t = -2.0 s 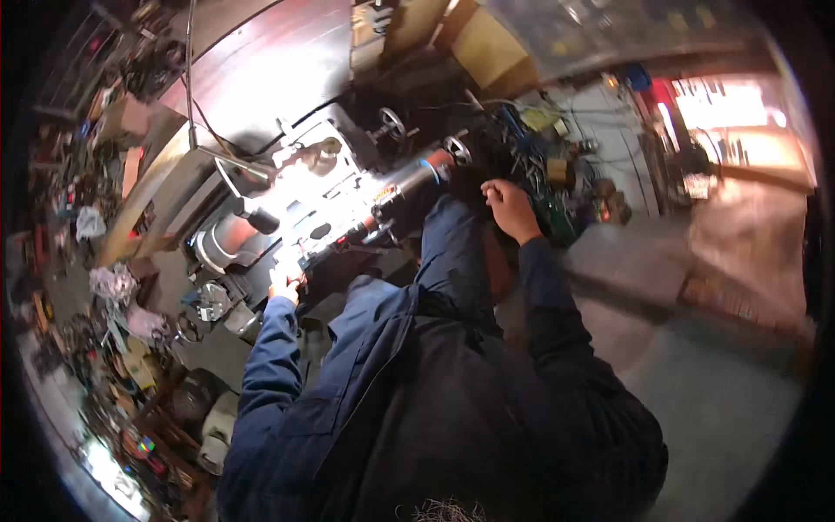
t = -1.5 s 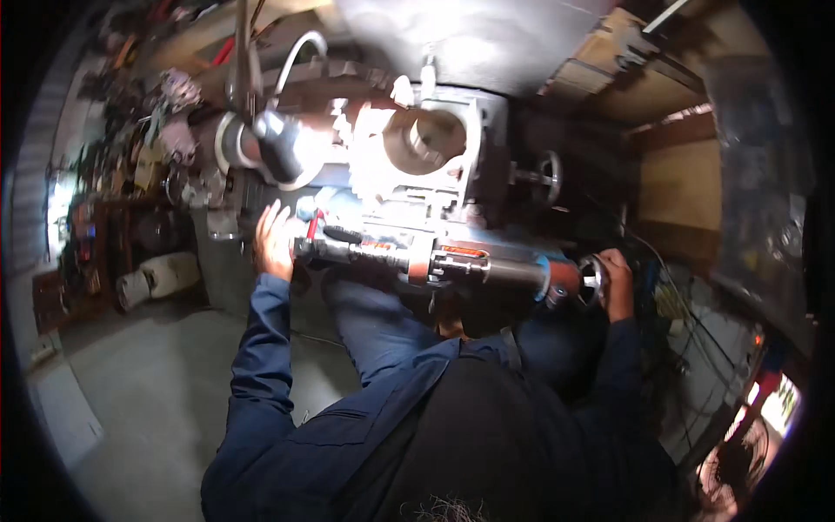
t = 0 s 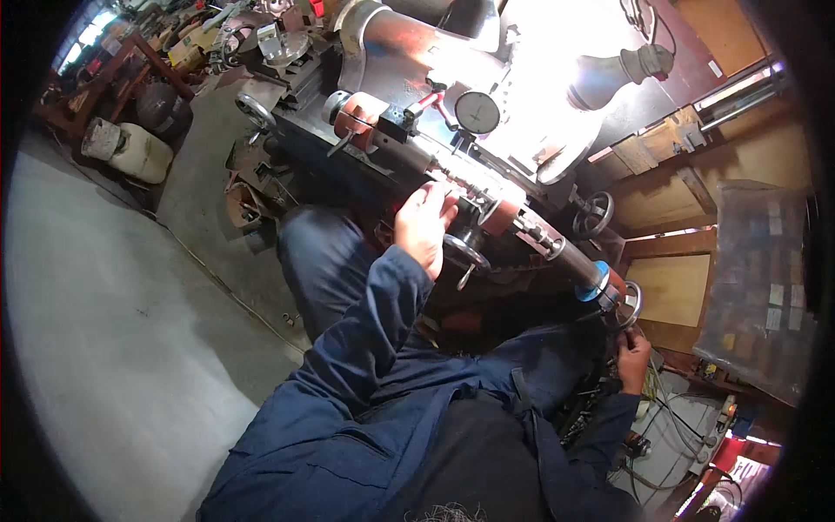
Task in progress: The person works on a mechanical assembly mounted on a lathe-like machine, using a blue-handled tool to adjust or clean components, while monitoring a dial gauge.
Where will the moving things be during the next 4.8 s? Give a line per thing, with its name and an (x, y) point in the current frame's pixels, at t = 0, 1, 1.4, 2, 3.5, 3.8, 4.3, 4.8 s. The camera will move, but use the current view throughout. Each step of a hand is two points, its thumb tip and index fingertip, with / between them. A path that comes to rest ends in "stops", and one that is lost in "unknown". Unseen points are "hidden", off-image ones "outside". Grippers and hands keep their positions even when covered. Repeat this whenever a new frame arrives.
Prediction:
blue-handled tool with drill chuck: hidden hidden hidden (615, 376) (410, 175) (422, 179) (424, 194) (403, 187)
left hand: (436, 188)/(444, 183) (438, 184)/(434, 180) (388, 171)/(393, 173) (569, 383)/(578, 384) (428, 178)/(402, 163) (442, 183)/(413, 167) (453, 191)/(412, 187) (429, 187)/(384, 173)
right hand: (619, 331)/(620, 321) (615, 321)/(611, 312) (681, 385)/(678, 382) (607, 377)/(604, 384) (640, 305)/(647, 294) (639, 311)/(647, 298) (638, 311)/(646, 299) (608, 324)/(613, 315)

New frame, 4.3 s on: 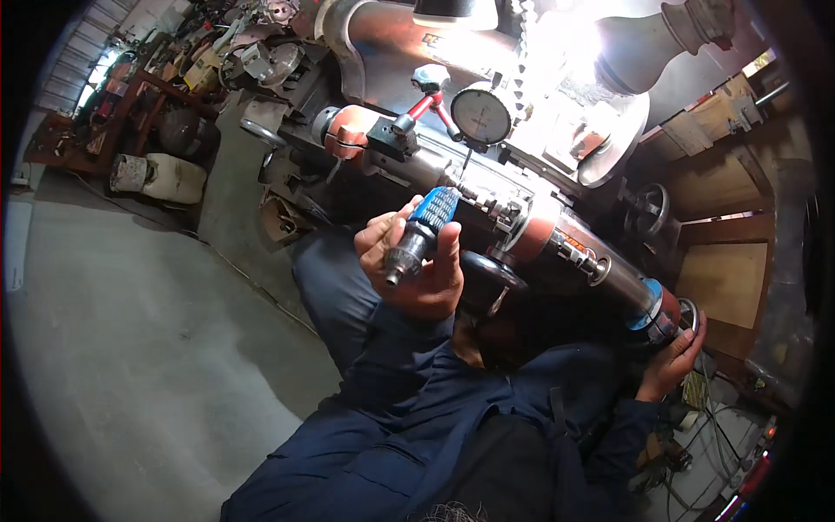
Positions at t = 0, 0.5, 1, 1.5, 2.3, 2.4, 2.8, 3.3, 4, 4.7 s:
blue-handled tool with drill chuck: (421, 232) (397, 224) (400, 222) (403, 221) (429, 208) (432, 208) (425, 229) (404, 228) (396, 233) (406, 230)
left hand: (458, 224)/(407, 225) (429, 220)/(373, 210) unknown
right hand: (692, 331)/(702, 314) (661, 336)/(667, 324) (687, 350)/(688, 342) (693, 309)/(687, 302) (683, 316)/(680, 307) (688, 312)/(684, 305) (694, 312)/(687, 308) (687, 314)/(681, 307) (677, 356)/(677, 350) (698, 304)/(687, 300)

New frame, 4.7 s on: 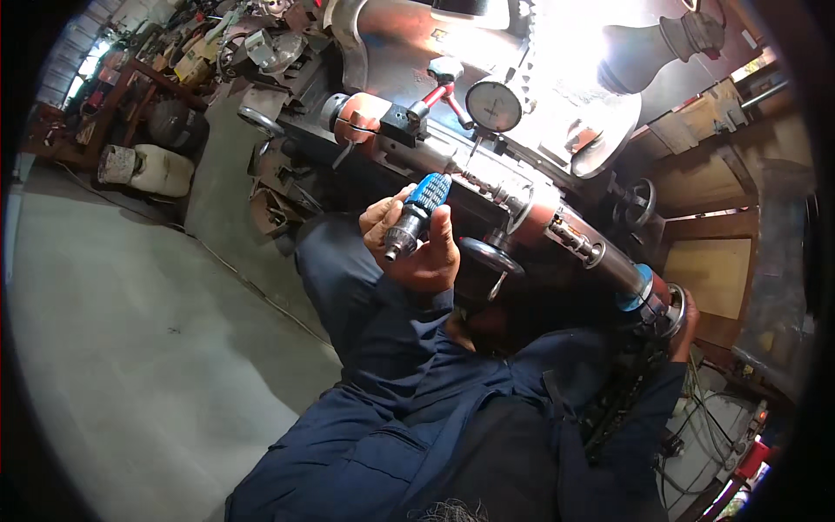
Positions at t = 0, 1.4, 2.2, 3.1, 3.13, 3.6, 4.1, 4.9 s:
blue-handled tool with drill chuck: (417, 213) (425, 208) (438, 197) (417, 218) (417, 218) (417, 218) (418, 217) (423, 215)
left hand: (449, 209)/(399, 201) (460, 203)/(408, 197) (464, 194)/(424, 183) (446, 212)/(393, 207) (446, 211)/(392, 207) (449, 211)/(393, 208) (445, 216)/(396, 204) (450, 215)/(402, 203)
right hand: (684, 292)/(673, 289) (685, 287)/(671, 289) (670, 297)/(665, 292) (664, 316)/(653, 311) (662, 319)/(654, 314) (677, 330)/(668, 329) (685, 288)/(674, 289) (685, 318)/(675, 316)

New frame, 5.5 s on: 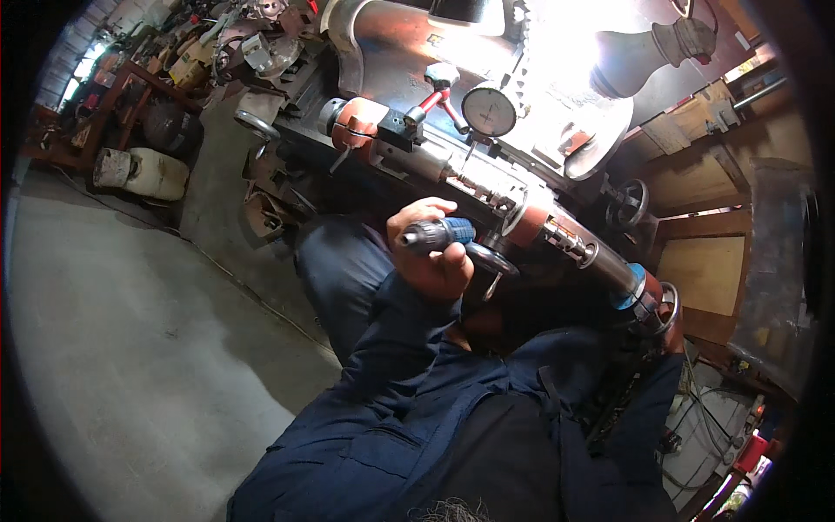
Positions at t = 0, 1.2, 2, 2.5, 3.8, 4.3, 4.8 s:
blue-handled tool with drill chuck: (440, 235) (525, 182) (493, 183) (478, 183) hidden hidden (663, 370)
chrome spindle handwheel: (665, 308) (573, 300) hidden hidden (667, 309) stops
left hand: (464, 252)/(431, 211) (498, 186)/(502, 175) (509, 195)/(506, 176) (511, 196)/(506, 178) (465, 184)/(462, 184) (467, 184)/(461, 179) (470, 188)/(465, 176)
right hand: (664, 293)/(651, 290) (525, 185)/(571, 133) (469, 185)/(473, 160) (460, 195)/(482, 147) (657, 312)/(663, 301) (655, 336)/(657, 334) (683, 327)/(678, 324)

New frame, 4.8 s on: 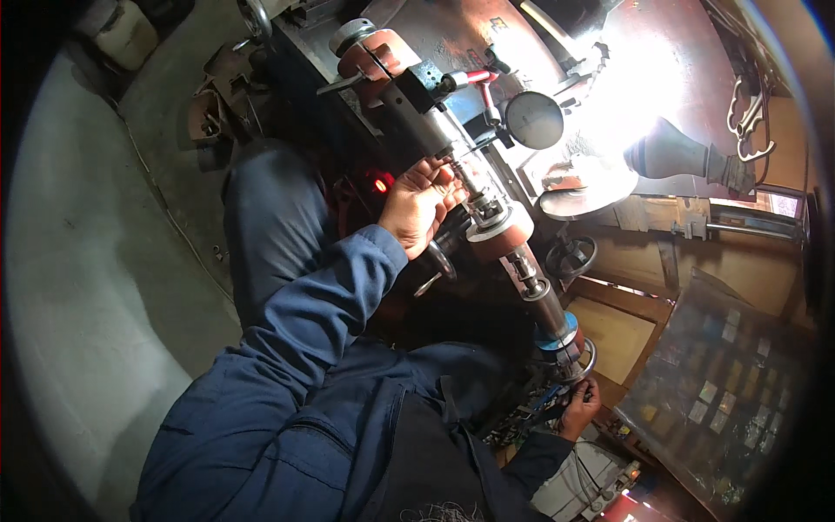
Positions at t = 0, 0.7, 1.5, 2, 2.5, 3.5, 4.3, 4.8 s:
blue-handled tool with drill chuck: (556, 411) (560, 411) (564, 410) (607, 394) (654, 371) (516, 189) (481, 173) (606, 366)
left hand: (447, 176)/(448, 162) (448, 171)/(451, 163) (450, 167)/(452, 166) (448, 167)/(451, 166) (478, 193)/(477, 182) (488, 194)/(495, 183) (488, 196)/(495, 185) (474, 184)/(487, 172)
right hand: (585, 379)/(580, 376) (585, 344)/(578, 340) (595, 370)/(585, 368) (581, 349)/(580, 340) (661, 377)/(680, 366) (518, 176)/(545, 149) (467, 174)/(517, 155) (636, 357)/(656, 340)

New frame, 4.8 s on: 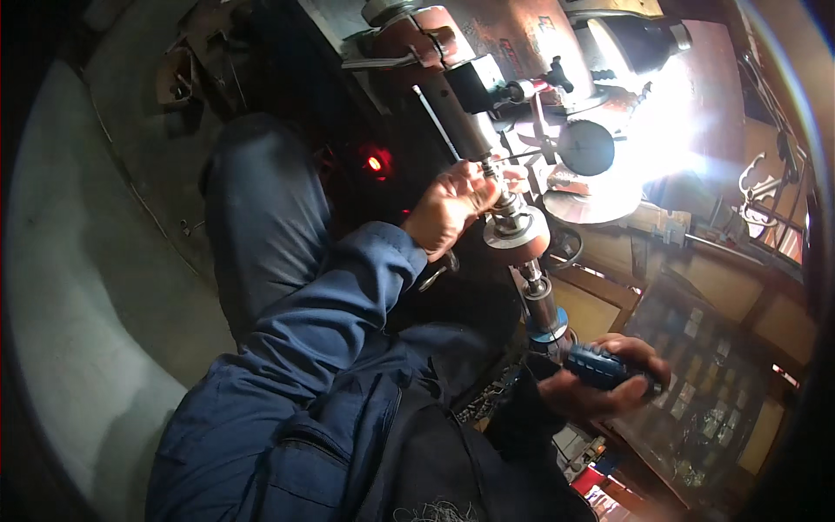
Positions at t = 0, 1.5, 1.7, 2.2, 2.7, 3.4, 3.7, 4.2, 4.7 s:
blue-handled tool with drill chuck: (611, 371) (543, 384) (533, 388) hidden hidden (542, 380) (568, 376) (622, 365) (615, 269)
left hand: (496, 184)/(509, 172) (471, 155)/(494, 144) (470, 155)/(495, 145) (468, 155)/(496, 143) (470, 156)/(493, 145) (468, 158)/(495, 145) (474, 161)/(492, 149) (498, 194)/(496, 180) (500, 190)/(506, 176)
right hand: (638, 367)/(652, 352) (560, 367)/(552, 362) (573, 359)/(563, 355) (574, 332)/(565, 329) (538, 347)/(531, 348) (573, 342)/(563, 339) (558, 335)/(553, 326) (636, 369)/(655, 356) (639, 296)/(648, 254)

